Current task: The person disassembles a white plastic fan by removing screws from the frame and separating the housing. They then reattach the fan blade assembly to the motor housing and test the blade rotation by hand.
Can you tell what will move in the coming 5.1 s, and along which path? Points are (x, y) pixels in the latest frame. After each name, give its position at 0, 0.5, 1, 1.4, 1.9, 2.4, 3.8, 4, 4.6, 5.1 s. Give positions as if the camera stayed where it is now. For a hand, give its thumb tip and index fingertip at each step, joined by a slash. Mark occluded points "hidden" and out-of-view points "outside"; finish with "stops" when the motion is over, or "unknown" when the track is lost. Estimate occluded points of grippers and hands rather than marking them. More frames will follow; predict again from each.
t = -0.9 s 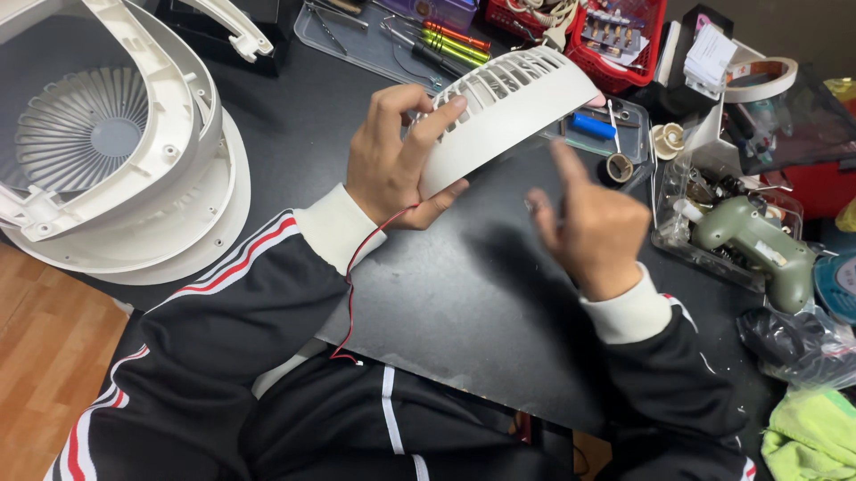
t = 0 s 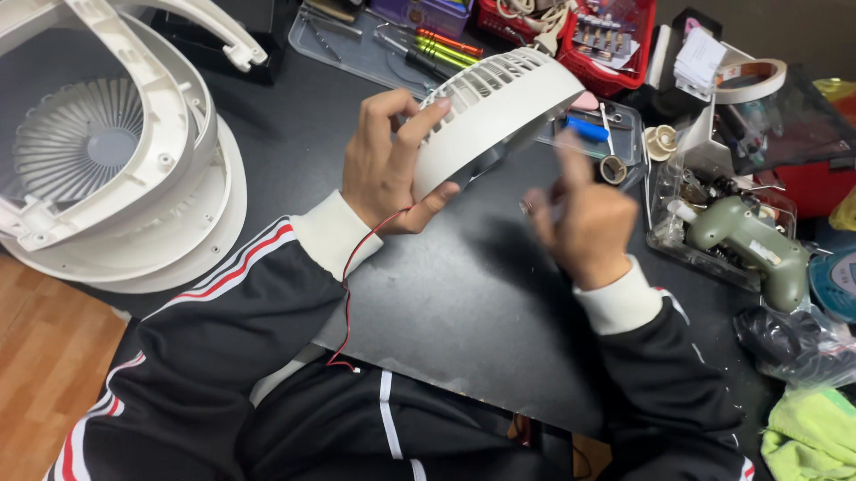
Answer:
right hand: (531, 189)/(563, 135) (469, 236)/(449, 215) (507, 189)/(561, 122) (500, 192)/(561, 128) (488, 238)/(468, 228) (473, 225)/(483, 186) (502, 196)/(519, 151) (473, 232)/(457, 215) (485, 243)/(483, 215) (495, 205)/(500, 160)

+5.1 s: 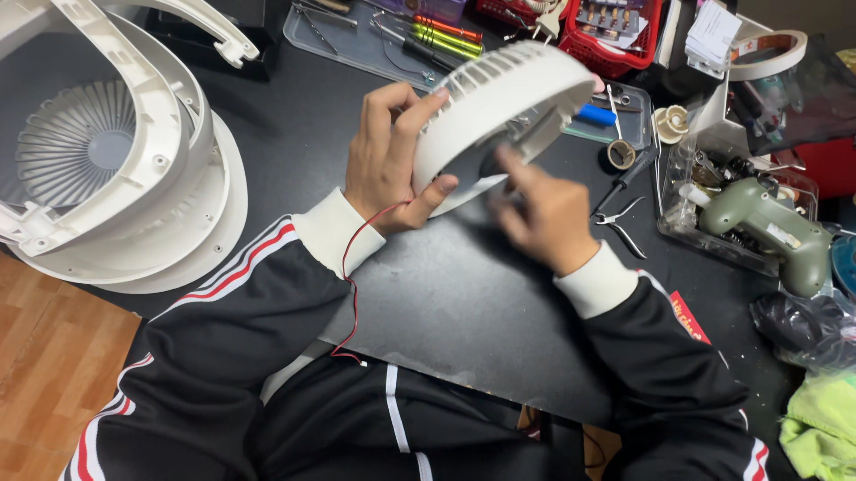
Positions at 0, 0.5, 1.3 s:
right hand: (497, 197)/(501, 151) (508, 181)/(523, 132) (532, 167)/(599, 120)

